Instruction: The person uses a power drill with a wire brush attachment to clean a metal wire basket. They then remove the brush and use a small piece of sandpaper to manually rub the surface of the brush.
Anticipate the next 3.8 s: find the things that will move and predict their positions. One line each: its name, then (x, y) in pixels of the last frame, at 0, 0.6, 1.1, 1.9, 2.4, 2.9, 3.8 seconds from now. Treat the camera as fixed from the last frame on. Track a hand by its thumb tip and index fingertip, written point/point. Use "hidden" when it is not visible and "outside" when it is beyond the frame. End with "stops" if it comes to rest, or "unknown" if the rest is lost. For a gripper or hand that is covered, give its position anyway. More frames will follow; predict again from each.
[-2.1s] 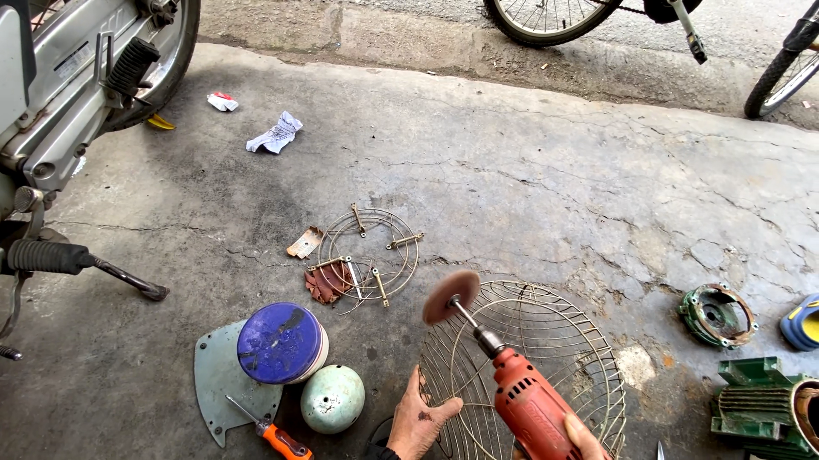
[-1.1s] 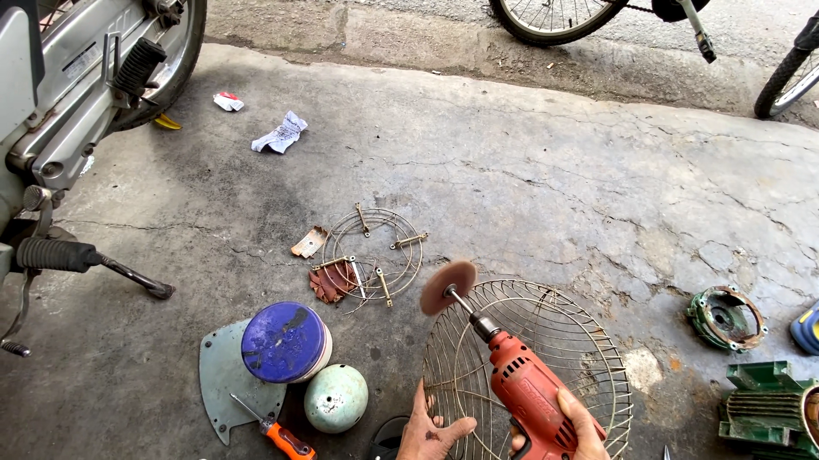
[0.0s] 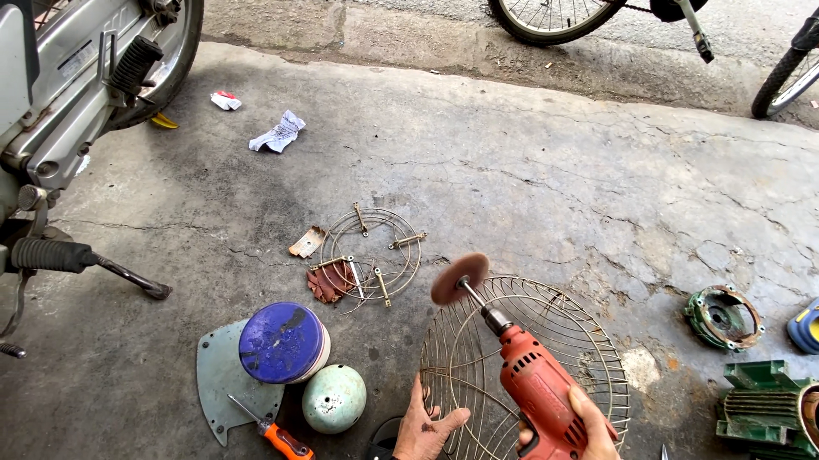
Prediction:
red power drill with sanding disc: (529, 371) (535, 382) (534, 387) (523, 378) (526, 388) (533, 375) (514, 355)
left hand: (465, 406)/(413, 375) (462, 400)/(412, 373) (469, 411)/(415, 378) (462, 404)/(416, 372) (464, 395)/(418, 360) (460, 390)/(418, 353) (469, 418)/(415, 386)
right hand: (573, 390)/(556, 380) (583, 405)/(555, 393) (585, 412)/(566, 401) (568, 395)/(550, 399) (574, 410)/(547, 406) (580, 398)/(555, 404) (550, 363)/(536, 369)

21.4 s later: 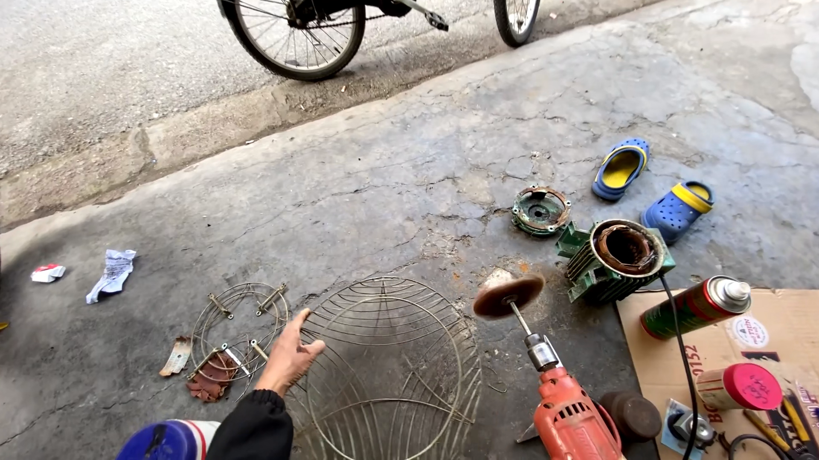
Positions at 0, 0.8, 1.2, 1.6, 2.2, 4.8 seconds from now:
red power drill with sanding disc: (566, 411) (518, 409) (514, 417) hidden hidden hidden
large wire basket (fan guard): (384, 373) (364, 389) (373, 390) (375, 391) (362, 394) (376, 392)
left hand: (323, 346)/(309, 309) outside/(410, 418) outside/(429, 428) outside/(429, 426) (439, 457)/(418, 421) (455, 449)/(436, 408)
right hand: (580, 390)/(560, 370) (562, 440)/(497, 443) (556, 444)/(496, 453) unknown

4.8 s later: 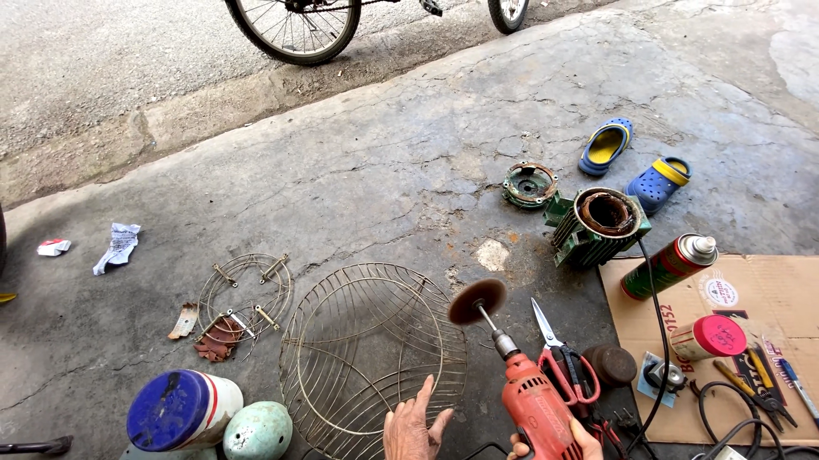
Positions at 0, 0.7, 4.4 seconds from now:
red power drill with sanding disc: hidden (519, 377) (486, 396)
large wire basket (fan guard): (374, 359) (377, 361) (328, 347)
left hand: (449, 412)/(431, 374) (447, 423)/(435, 387) (428, 362)/(431, 347)

